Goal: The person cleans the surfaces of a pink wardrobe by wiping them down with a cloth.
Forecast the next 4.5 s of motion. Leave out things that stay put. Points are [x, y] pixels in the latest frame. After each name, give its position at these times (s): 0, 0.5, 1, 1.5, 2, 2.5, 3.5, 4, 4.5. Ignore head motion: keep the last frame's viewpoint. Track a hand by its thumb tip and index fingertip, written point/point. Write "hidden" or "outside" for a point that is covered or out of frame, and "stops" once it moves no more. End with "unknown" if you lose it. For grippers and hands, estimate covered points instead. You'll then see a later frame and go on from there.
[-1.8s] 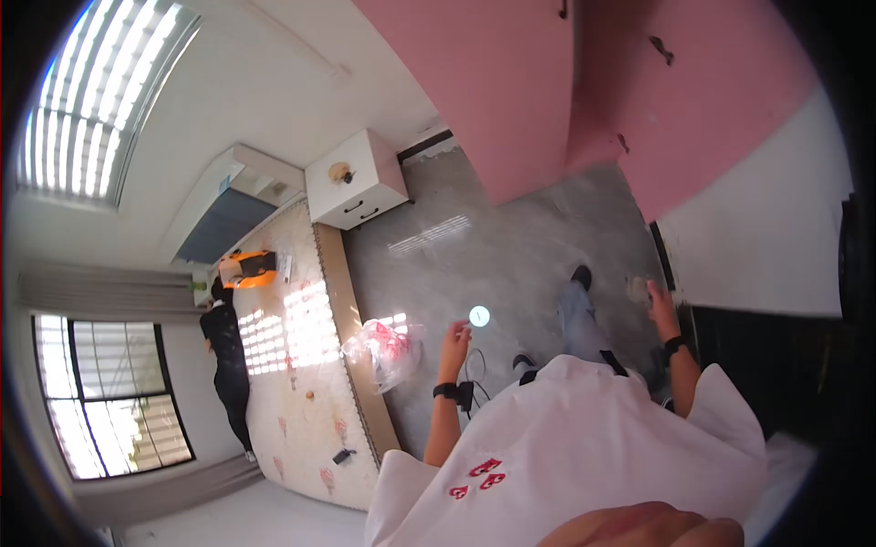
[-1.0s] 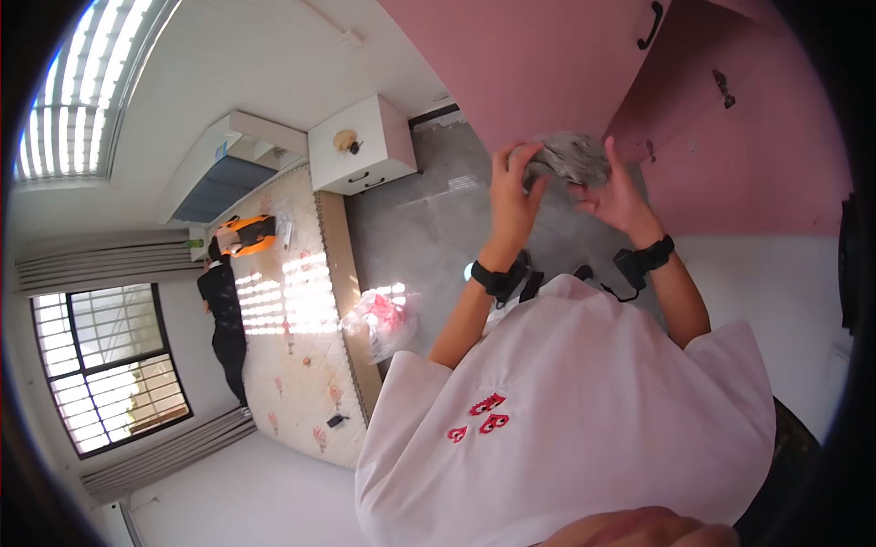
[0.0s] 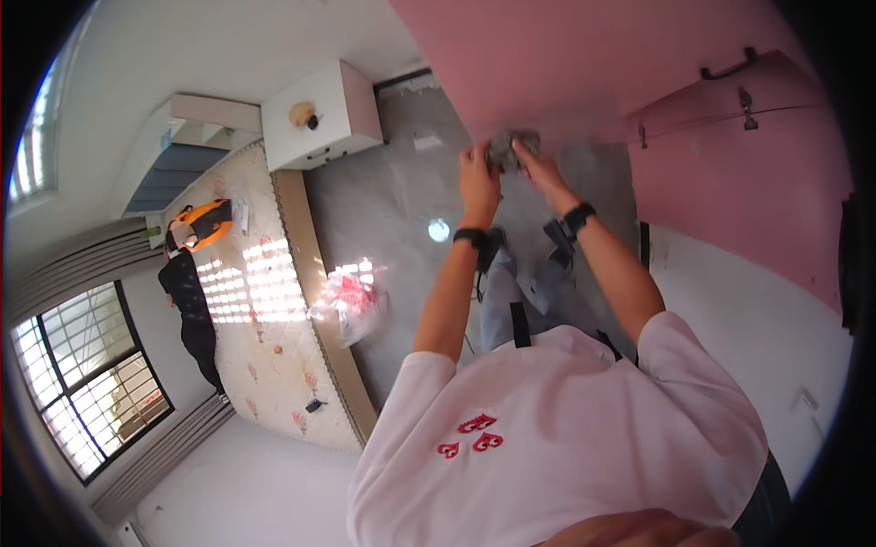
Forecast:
grey cleaning cloth: [511, 149] [596, 49] [516, 91] [517, 139] [574, 113] [615, 126] [748, 278] [710, 126] [631, 142]
left hand: [493, 163]/[484, 136] [584, 82]/[600, 38] [501, 101]/[521, 86] [507, 142]/[516, 137] [558, 129]/[569, 132] [504, 147]/[513, 141] [483, 161]/[484, 157] [371, 209]/[387, 208] [333, 227]/[329, 220]
right hand: [517, 131]/[522, 157] [623, 64]/[625, 67] [530, 101]/[532, 88] [524, 145]/[526, 138] [604, 111]/[597, 119] [636, 129]/[636, 124] [779, 296]/[786, 285] [707, 143]/[728, 125] [664, 137]/[690, 158]

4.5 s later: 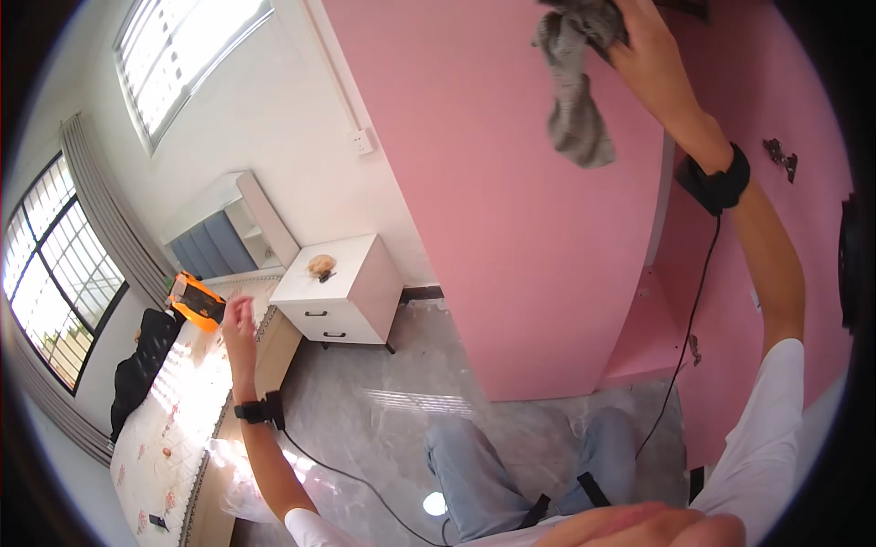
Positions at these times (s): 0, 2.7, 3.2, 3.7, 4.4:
grey cleaning cloth: [576, 62] hidden [532, 85] [543, 87] [605, 158]

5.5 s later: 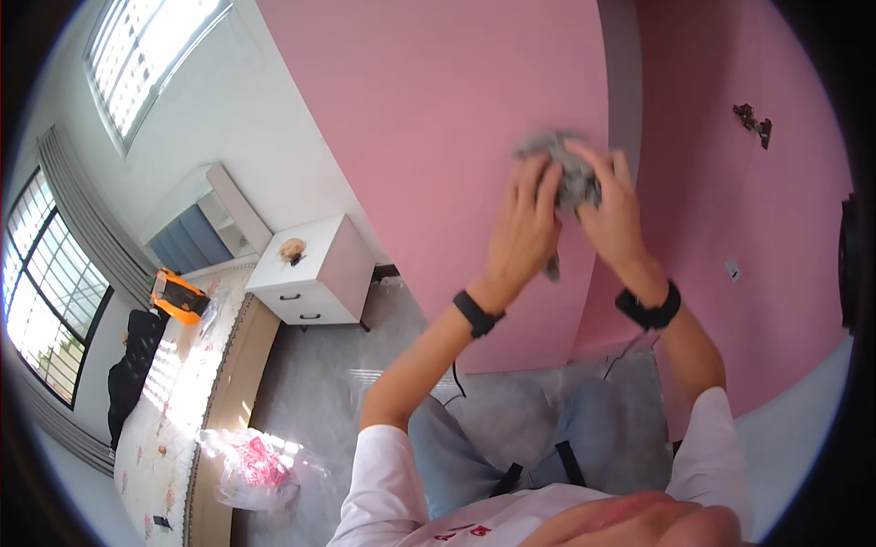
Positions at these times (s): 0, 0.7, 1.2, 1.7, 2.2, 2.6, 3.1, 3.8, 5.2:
grey cleaning cloth: [561, 175] [516, 228] [471, 92] [349, 214] [424, 140] [587, 141] [580, 159] [397, 210] [379, 209]
left hand: [544, 208]/[553, 163] [505, 258]/[509, 227] [480, 142]/[466, 99] [386, 226]/[344, 215] [439, 179]/[423, 142] [582, 180]/[597, 145] [583, 202]/[587, 162] [409, 233]/[393, 216] [395, 230]/[368, 211]
right hand: [590, 194]/[571, 143] [538, 239]/[513, 203] [484, 119]/[469, 77] [356, 225]/[339, 199] [448, 153]/[422, 124] [611, 169]/[601, 126] [598, 185]/[603, 142] [415, 240]/[395, 201] [404, 236]/[369, 199]

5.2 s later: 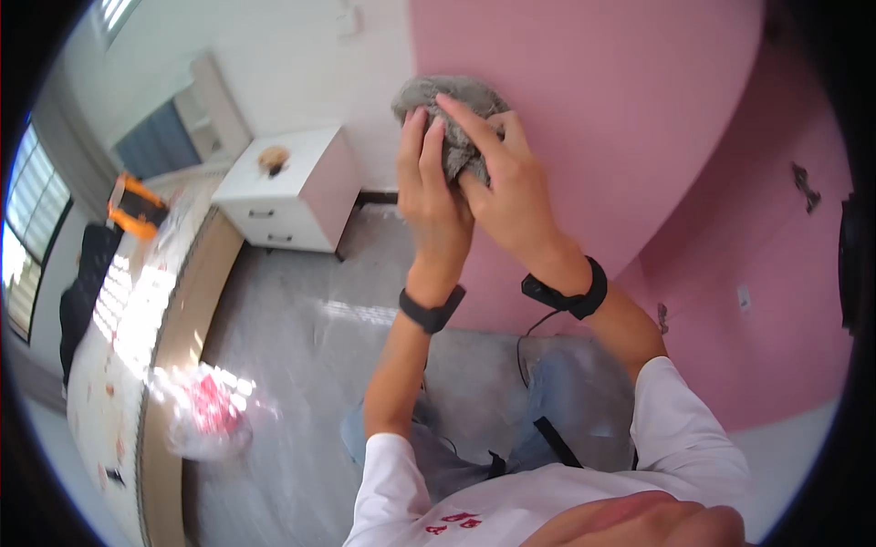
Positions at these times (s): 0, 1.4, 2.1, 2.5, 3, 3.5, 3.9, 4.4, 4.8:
grey cleaning cloth: [450, 120] [645, 182] [442, 151] [439, 180] [646, 188] [665, 247] [684, 186] [666, 221] [648, 230]
left hand: [460, 155]/[435, 119] [652, 223]/[677, 197] [461, 190]/[476, 148] [475, 209]/[503, 168] [624, 238]/[652, 189] [631, 280]/[658, 238] [622, 272]/[650, 228] [614, 269]/[633, 229] [598, 271]/[619, 224]
right hand: [475, 167]/[448, 102] [647, 206]/[673, 189] [462, 181]/[477, 134] [481, 198]/[474, 160] [662, 192]/[654, 172] [673, 251]/[669, 233] [694, 209]/[706, 171] [674, 248]/[686, 209] [656, 260]/[664, 219]

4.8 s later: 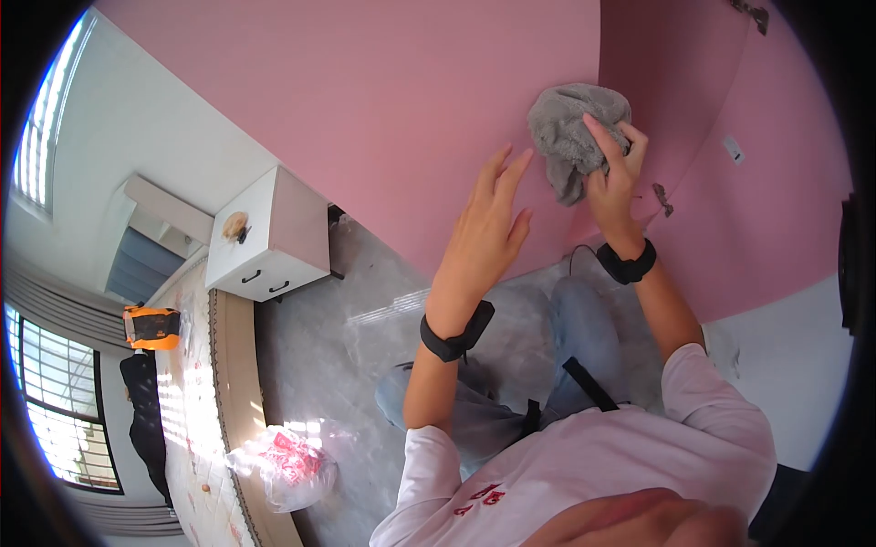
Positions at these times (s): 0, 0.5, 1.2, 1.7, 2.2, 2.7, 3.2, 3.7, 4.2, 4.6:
grey cleaning cloth: [575, 133] [533, 152] [522, 161] [503, 165] [499, 171] [518, 172] [725, 46] [763, 156] [655, 49] [544, 58]
left hand: [528, 207]/[526, 149] [512, 192]/[499, 150] [514, 184]/[516, 178] [396, 184]/[397, 182] [336, 244]/[331, 243] [276, 311]/[277, 314] [304, 248]/[294, 235] [322, 188]/[312, 172] [362, 188]/[356, 169] [440, 177]/[422, 120]
right hand: [603, 158]/[584, 114] [564, 171]/[531, 145] [536, 189]/[514, 188] [525, 167]/[496, 161] [525, 159]/[496, 148] [552, 163]/[518, 145] [762, 49]/[757, 23] [778, 161]/[776, 151] [683, 50]/[697, 19] [530, 49]/outside

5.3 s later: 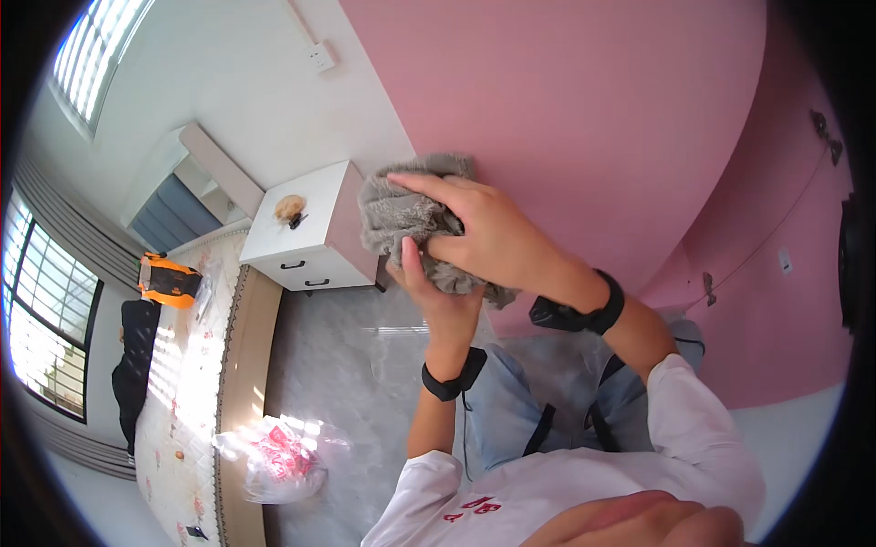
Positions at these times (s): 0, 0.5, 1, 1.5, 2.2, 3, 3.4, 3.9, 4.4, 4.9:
grey cleaning cloth: [422, 222] [521, 141] [680, 116] [729, 186] [664, 115] [402, 218] [457, 206] [469, 211] [500, 146] [686, 145]
left hand: [483, 261]/[399, 239] [551, 169]/[510, 116] [695, 151]/[707, 108] [729, 211]/[744, 197] [674, 169]/[674, 135] [481, 224]/[452, 208] [498, 208]/[463, 188] [480, 178]/[436, 156] [551, 147]/[515, 121] [705, 160]/[709, 137]
right hand: [443, 237]/[412, 163] [571, 161]/[565, 91] [719, 182]/[723, 145] [745, 221]/[759, 198] [664, 181]/[684, 115] [417, 276]/[387, 251] [531, 328]/[500, 307] [510, 348]/[479, 328] [521, 236]/[540, 142] [684, 210]/[724, 152]

